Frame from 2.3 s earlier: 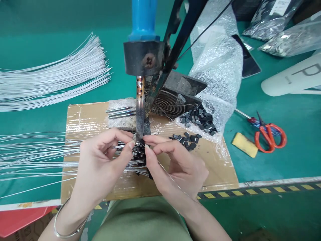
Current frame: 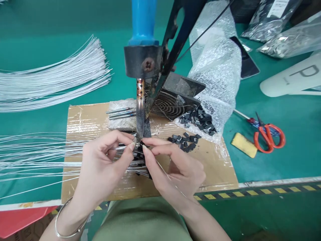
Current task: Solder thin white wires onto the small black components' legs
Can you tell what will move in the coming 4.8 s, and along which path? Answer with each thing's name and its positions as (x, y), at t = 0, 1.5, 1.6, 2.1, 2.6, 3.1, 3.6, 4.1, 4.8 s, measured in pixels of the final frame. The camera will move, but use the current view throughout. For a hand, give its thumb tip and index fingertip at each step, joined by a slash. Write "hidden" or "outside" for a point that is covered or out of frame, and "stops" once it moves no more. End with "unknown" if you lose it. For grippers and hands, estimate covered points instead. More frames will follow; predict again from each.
thin silver solder wire: (168, 176) hidden hidden hidden (175, 186) (167, 184) (171, 184) (182, 167) (173, 175)
thin white wire bunch: hidden hidden (63, 92) (30, 73) outside (22, 186) (41, 184) (68, 174) (71, 169)
left hand: (136, 146)/(136, 150) (69, 88)/(70, 87) (64, 87)/(66, 86) (40, 79)/(42, 78) (74, 169)/(74, 174) (97, 172)/(96, 178) (114, 178)/(117, 175) (138, 167)/(136, 175) (140, 165)/(138, 170)
right hand: (146, 152)/(147, 156) (217, 138)/(202, 151) (215, 138)/(201, 150) (220, 140)/(199, 148) (156, 180)/(149, 179) (140, 178)/(144, 186) (143, 175)/(146, 185) (183, 155)/(158, 162) (150, 166)/(147, 172)

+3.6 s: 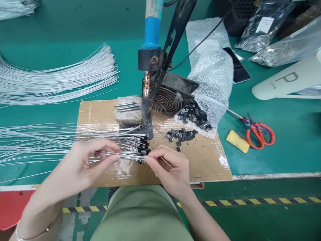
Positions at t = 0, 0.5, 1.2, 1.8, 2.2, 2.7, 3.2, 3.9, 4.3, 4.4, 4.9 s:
thin silver solder wire: (169, 165) (179, 151) (171, 157) (170, 153) (169, 152) (170, 152) (170, 152) (169, 152) stops
thin white wire bunch: (63, 155) (85, 149) (87, 145) stops
left hand: (120, 160)/(123, 157) (142, 151)/(139, 158) (143, 149)/(141, 153) (142, 148)/(140, 153) (143, 148)/(141, 156) (142, 149)/(140, 158) (142, 148)/(140, 155) (139, 150)/(140, 156) (141, 147)/(141, 154) stops
right hand: (145, 158)/(147, 167) (180, 141)/(158, 148) (151, 150)/(149, 155) (149, 150)/(147, 148) (149, 149)/(148, 149) (150, 149)/(149, 153) (150, 147)/(147, 150) (149, 147)/(147, 152) (150, 145)/(148, 149) stops

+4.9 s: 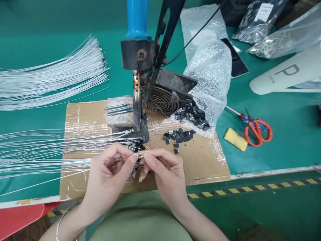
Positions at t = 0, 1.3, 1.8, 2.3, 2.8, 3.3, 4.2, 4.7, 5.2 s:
thin silver solder wire: (164, 161) (168, 163) (167, 162) (168, 160) (169, 158) (166, 161) (187, 164) (198, 165) (184, 162)
small black component: hidden hidden hidden hidden hidden hidden (176, 144) (169, 152) (155, 149)
left hand: (136, 154)/(136, 164) (137, 154)/(136, 162) (135, 153)/(135, 158) (135, 155)/(134, 160) (135, 157)/(134, 163) (135, 154)/(135, 159) (135, 152)/(136, 154) (134, 152)/(135, 154) (132, 151)/(133, 155)
right hand: (146, 156)/(142, 156) (153, 151)/(140, 151) (143, 155)/(141, 154) (144, 156)/(143, 156) (145, 156)/(143, 159) (147, 153)/(143, 154) (179, 148)/(178, 148) (170, 149)/(170, 148) (156, 147)/(155, 144)

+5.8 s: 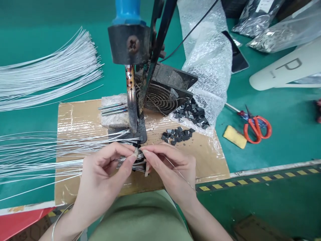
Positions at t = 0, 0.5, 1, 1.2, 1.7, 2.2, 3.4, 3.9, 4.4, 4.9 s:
thin silver solder wire: (175, 168) (174, 167) (166, 152) (161, 152) (163, 166) (165, 160) (164, 161) stops
thin white wire bunch: (68, 164) (69, 163) (70, 160) (68, 161) (65, 162) (64, 161) (61, 161) (61, 162) stops
small black component: (140, 152) (140, 151) (139, 147) (137, 143) (138, 140) (137, 137) stops
left hand: (136, 156)/(139, 162) (136, 156)/(139, 162) (135, 151)/(137, 156) (133, 148)/(134, 153) (132, 143)/(133, 147) (130, 138)/(130, 142) (139, 131)/(134, 130) (129, 139)/(129, 142) stops
right hand: (144, 154)/(141, 151) (144, 152)/(141, 150) (169, 147)/(152, 137) (167, 148)/(163, 152) (148, 152)/(153, 160) (147, 146)/(153, 155) (145, 145)/(151, 154) (144, 145)/(152, 154) (144, 145)/(150, 155) (144, 145)/(148, 154)

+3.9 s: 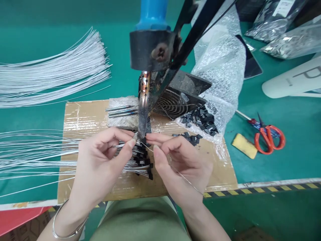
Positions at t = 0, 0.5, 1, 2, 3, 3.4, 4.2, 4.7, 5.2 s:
thin silver solder wire: (172, 168) (171, 167) (171, 169) (172, 168) (170, 173) stops
right hand: (151, 150)/(160, 160) (151, 150)/(158, 161) (151, 150)/(156, 160) (151, 149)/(156, 159) (149, 152)/(152, 158) (148, 151)/(151, 159) stops

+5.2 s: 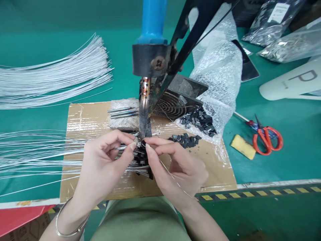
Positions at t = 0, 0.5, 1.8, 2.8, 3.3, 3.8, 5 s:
thin silver solder wire: (170, 174) (169, 167) (169, 168) (175, 170) (175, 170) (175, 170) (171, 179)
thin white wire bunch: hidden hidden hidden hidden (81, 92) (59, 97) (59, 156)
left hand: (136, 145)/(136, 150) (137, 142)/(135, 146) (137, 142)/(137, 145) (111, 148)/(114, 141) (83, 88)/(87, 92) (67, 85)/(70, 91) (134, 179)/(137, 171)

